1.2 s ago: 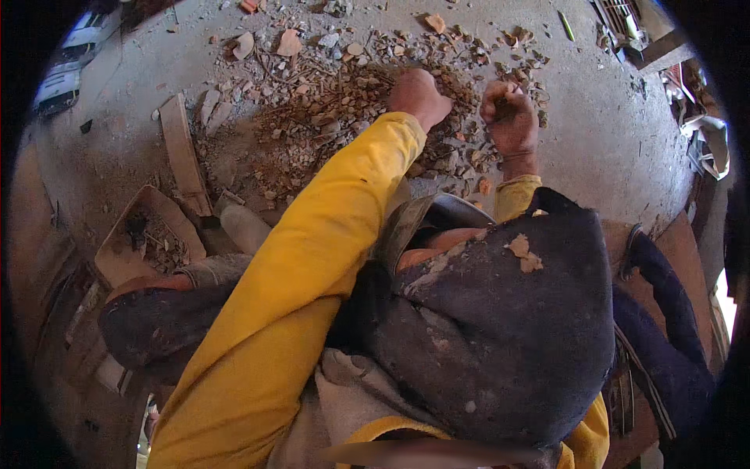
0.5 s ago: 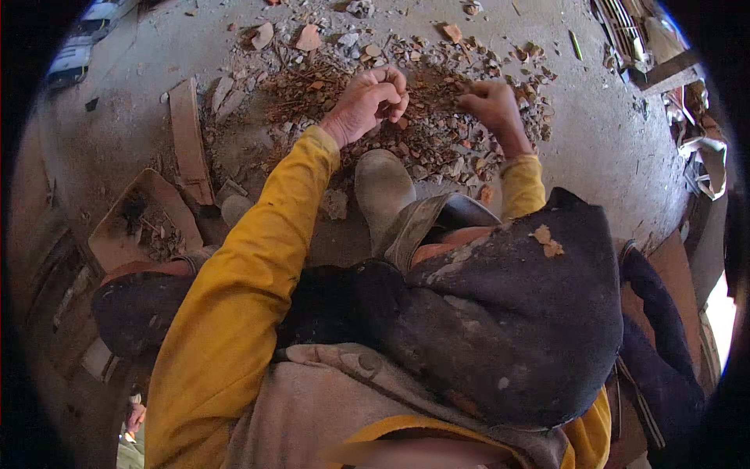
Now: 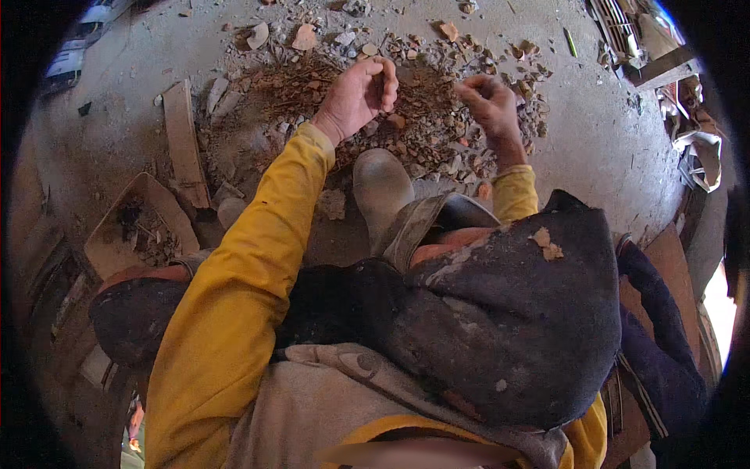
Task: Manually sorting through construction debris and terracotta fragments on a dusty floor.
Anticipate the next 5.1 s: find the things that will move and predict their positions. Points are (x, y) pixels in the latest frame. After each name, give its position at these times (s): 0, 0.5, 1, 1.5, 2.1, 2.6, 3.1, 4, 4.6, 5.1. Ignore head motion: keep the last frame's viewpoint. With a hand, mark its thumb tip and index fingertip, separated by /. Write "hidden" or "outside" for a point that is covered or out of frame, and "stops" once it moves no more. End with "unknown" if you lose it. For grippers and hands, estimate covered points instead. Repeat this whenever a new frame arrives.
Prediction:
handful of rusty nails: (377, 82) hidden hidden hidden (352, 80) (320, 49) (365, 64) (364, 64) hidden hidden
left hand: (378, 62)/(389, 74) (382, 59)/(392, 63) (379, 85)/(385, 79) (382, 80)/(375, 80) (361, 58)/(348, 77) (310, 26)/(313, 42) (352, 44)/(388, 41) (348, 36)/(367, 37) outside (379, 52)/(371, 48)
right hand: (463, 90)/(463, 88) (439, 96)/(449, 94) (440, 102)/(444, 94) (440, 94)/(444, 104) (421, 86)/(420, 88) (406, 101)/(410, 94) (454, 81)/(463, 86) (473, 31)/(449, 13) (464, 76)/(465, 70) (466, 95)/(468, 83)

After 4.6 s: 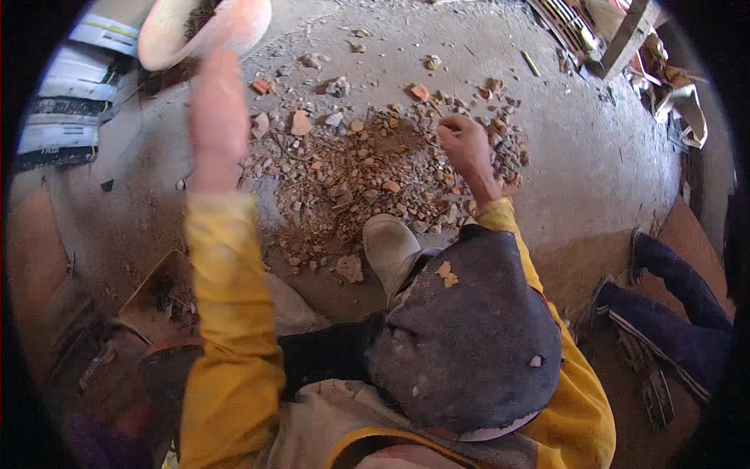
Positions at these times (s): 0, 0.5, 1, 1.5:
left hand: (239, 55)/(249, 53) (364, 124)/(356, 122) (360, 118)/(356, 119) (341, 138)/(340, 133)
right hand: (440, 130)/(441, 123) (447, 146)/(447, 134) (435, 136)/(438, 132) (424, 119)/(418, 112)

